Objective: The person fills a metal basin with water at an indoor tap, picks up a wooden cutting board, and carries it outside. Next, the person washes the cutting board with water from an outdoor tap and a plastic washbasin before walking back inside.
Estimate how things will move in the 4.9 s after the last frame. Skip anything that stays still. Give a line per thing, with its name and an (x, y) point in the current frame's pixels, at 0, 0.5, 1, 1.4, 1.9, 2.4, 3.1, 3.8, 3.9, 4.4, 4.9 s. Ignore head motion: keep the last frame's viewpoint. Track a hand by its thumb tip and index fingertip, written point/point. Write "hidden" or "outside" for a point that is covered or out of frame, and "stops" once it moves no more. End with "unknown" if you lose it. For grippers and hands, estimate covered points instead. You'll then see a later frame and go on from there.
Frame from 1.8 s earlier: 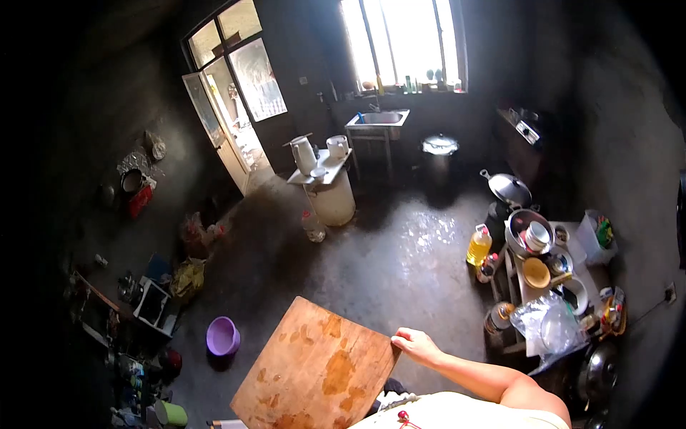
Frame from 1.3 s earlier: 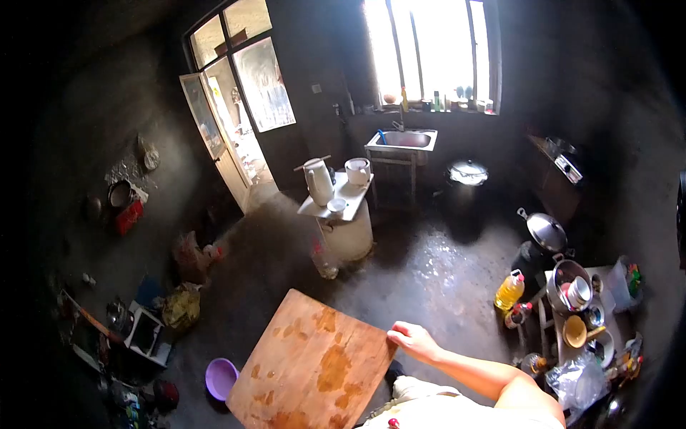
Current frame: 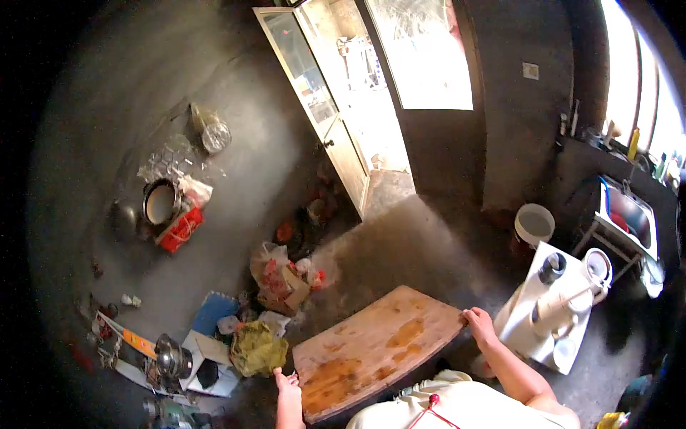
wooden cutting board: (373, 349) (354, 232) (369, 162) (361, 117) (359, 93) (371, 95) (395, 87) (432, 73) (435, 73) (465, 73) (498, 62)
left hand: (271, 364)/(289, 371) (287, 237)/(294, 243) (334, 126)/(334, 130) (346, 86)/(347, 90) (358, 86)/(359, 89) (364, 85)/(364, 89) (393, 84)/(391, 85) (428, 70)/(427, 70) (432, 70)/(431, 71) (463, 71)/(462, 72) (497, 58)/(495, 60)
right hand: (466, 311)/(464, 320) (423, 219)/(422, 226) (431, 199)/(430, 203) (394, 154)/(393, 159) (387, 115)/(388, 117) (410, 104)/(410, 105) (424, 93)/(425, 95) (455, 71)/(456, 72) (458, 70)/(459, 71) (476, 80)/(476, 82) (503, 59)/(503, 60)

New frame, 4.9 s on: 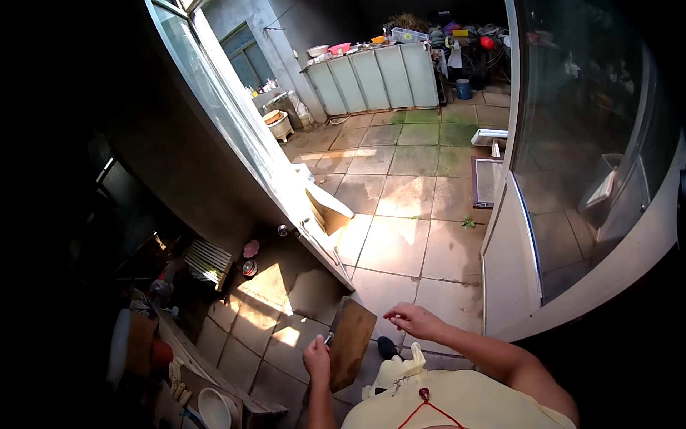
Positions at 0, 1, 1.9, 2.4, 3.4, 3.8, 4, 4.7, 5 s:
wooden cutting board: (349, 343) (380, 131) (365, 108) (323, 96) (268, 107) (257, 120) (252, 123) (247, 123) (246, 124)
left hand: (319, 337)/(325, 350) (370, 121)/(368, 123) (319, 119)/(312, 123) (308, 107)/(310, 114) (266, 114)/(267, 114) (255, 120)/(256, 121) (250, 124)/(251, 124) (242, 122)/(242, 124) (240, 123)/(241, 125)
right hand: (395, 319)/(390, 316) (384, 131)/(386, 133) (371, 100)/(372, 101) (326, 94)/(329, 94) (268, 101)/(267, 101) (273, 107)/(273, 108) (274, 108)/(274, 109) (272, 120)/(273, 122) (272, 119)/(272, 120)

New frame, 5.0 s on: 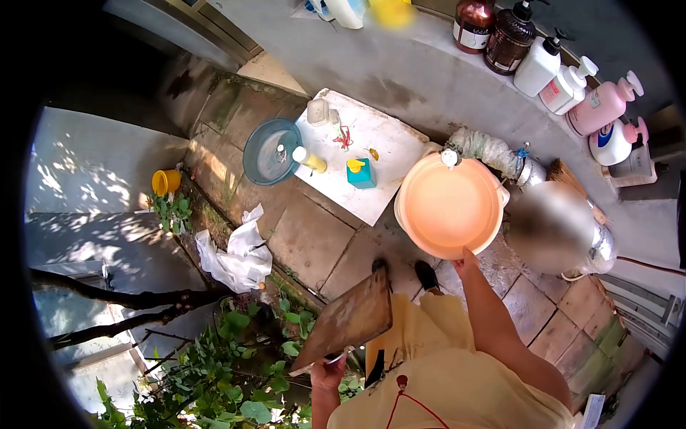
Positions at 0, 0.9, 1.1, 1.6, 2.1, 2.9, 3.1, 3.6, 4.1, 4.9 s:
wooden cutting board: (347, 321) (299, 289) (295, 286) (293, 281) (288, 278) (311, 289) (338, 293) (437, 257) (421, 232) (414, 228)
peach plastic washbasin: (450, 205) (446, 196) (445, 192) (449, 197) (473, 233) (497, 273) (506, 303) (532, 343) (501, 304) (466, 273)
left hand: (328, 356)/(327, 345) (279, 317)/(283, 307) (276, 312)/(280, 302) (273, 305)/(277, 297) (273, 303)/(278, 296) (283, 329)/(286, 314) (301, 332)/(303, 317) (392, 279)/(399, 267) (364, 254)/(376, 248) (363, 228)/(366, 231)
right hand: (464, 243)/(461, 245) (458, 230)/(460, 230) (461, 225)/(459, 225) (469, 226)/(460, 225) (502, 253)/(499, 255) (503, 312)/(502, 313) (510, 336)/(508, 337) (527, 381)/(525, 380) (506, 360)/(505, 359) (482, 334)/(481, 334)

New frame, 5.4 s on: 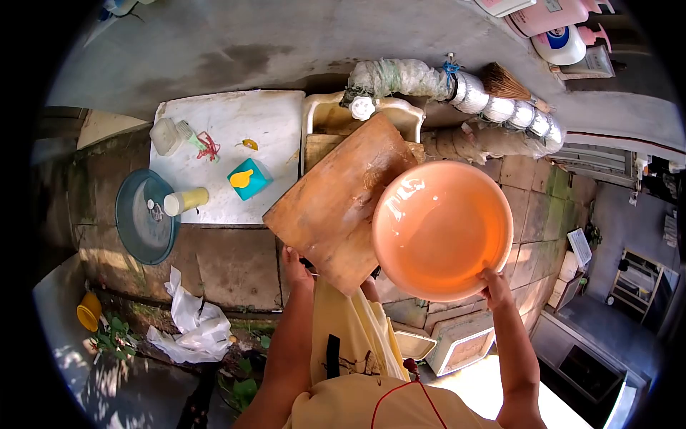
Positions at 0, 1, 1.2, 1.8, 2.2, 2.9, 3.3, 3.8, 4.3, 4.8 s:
wooden cutting board: (338, 202) (355, 160) (347, 161) (347, 177) (348, 173) (331, 174) (350, 176) (364, 181) stops
peach plastic washbasin: (442, 231) (445, 191) (443, 186) (433, 194) (441, 179) (426, 168) (442, 202) (435, 217) (477, 282) (443, 357)
left hand: (291, 248)/(291, 245) (311, 117)/(312, 100) (303, 118)/(306, 108) (292, 154)/(293, 153) (290, 142)/(290, 143) (291, 151)/(288, 152) (286, 154)/(283, 150) (279, 303)/(278, 295) (296, 366)/(294, 360) (286, 261)/(288, 250)
right hand: (481, 272)/(478, 271) (488, 223)/(484, 227) (487, 217)/(483, 220) (477, 225)/(474, 228) (484, 204)/(483, 210) (478, 182)/(475, 188) (488, 209)/(485, 212) (481, 222)/(477, 217) (501, 302)/(498, 299) (449, 378)/(444, 377)

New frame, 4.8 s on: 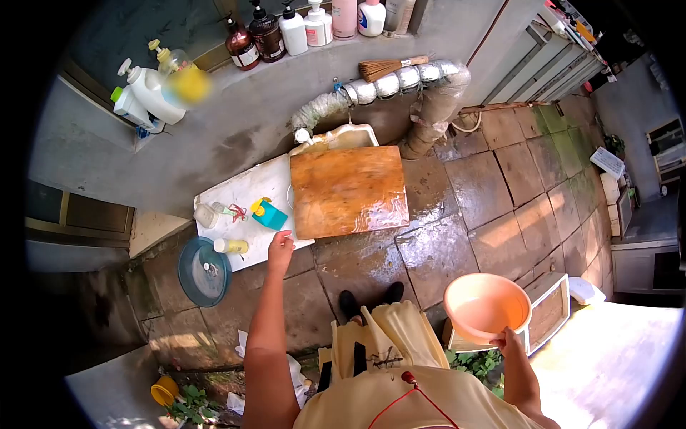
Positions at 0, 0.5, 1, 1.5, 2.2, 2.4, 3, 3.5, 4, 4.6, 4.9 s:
wooden cutting board: (348, 191) (348, 191) (348, 191) (348, 191) (348, 191) (348, 191) (348, 191) (348, 191) (348, 191) (351, 193) (355, 177)
peach plastic washbasin: (488, 308) (493, 332) (451, 372) (451, 380) (444, 392) (454, 391) (443, 389) (442, 387) (446, 364) (454, 340) (455, 343)
left hand: (290, 238)/(291, 233) (308, 144)/(299, 127) (308, 140)/(300, 130) (313, 137)/(298, 136) (310, 132)/(298, 132) (312, 136)/(302, 130) (311, 136)/(304, 127) (310, 140)/(307, 126) (305, 234)/(303, 237) (336, 228)/(344, 225) (352, 210)/(359, 209)
right hand: (505, 327)/(500, 329) (495, 368)/(490, 367) (445, 404)/(439, 401) (439, 413)/(434, 409) (435, 424)/(430, 420) (442, 423)/(438, 419) (432, 423)/(429, 419) (429, 421)/(425, 417) (436, 402)/(432, 398) (444, 382)/(444, 380) (445, 382)/(443, 378)

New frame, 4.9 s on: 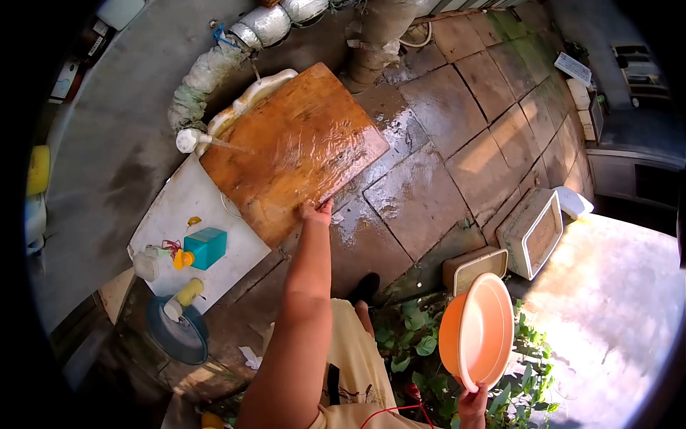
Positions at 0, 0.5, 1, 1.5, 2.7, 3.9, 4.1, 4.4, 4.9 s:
peach plastic washbasin: (478, 332) (474, 334) (479, 339) (484, 352) (479, 369) (480, 373) stops
left hand: (303, 197)/(312, 190) (310, 211)/(318, 215) (196, 137)/(170, 130) (197, 133)/(178, 136) (196, 134)/(175, 137) (197, 138)/(175, 134) (198, 139)/(176, 131) (193, 136)/(171, 137) (187, 147)/(185, 124)
right hand: (478, 380)/(474, 374) (472, 381)/(468, 373) (471, 384)/(466, 376) (473, 394)/(468, 386) (465, 408)/(461, 400) (466, 411)/(462, 406) stops

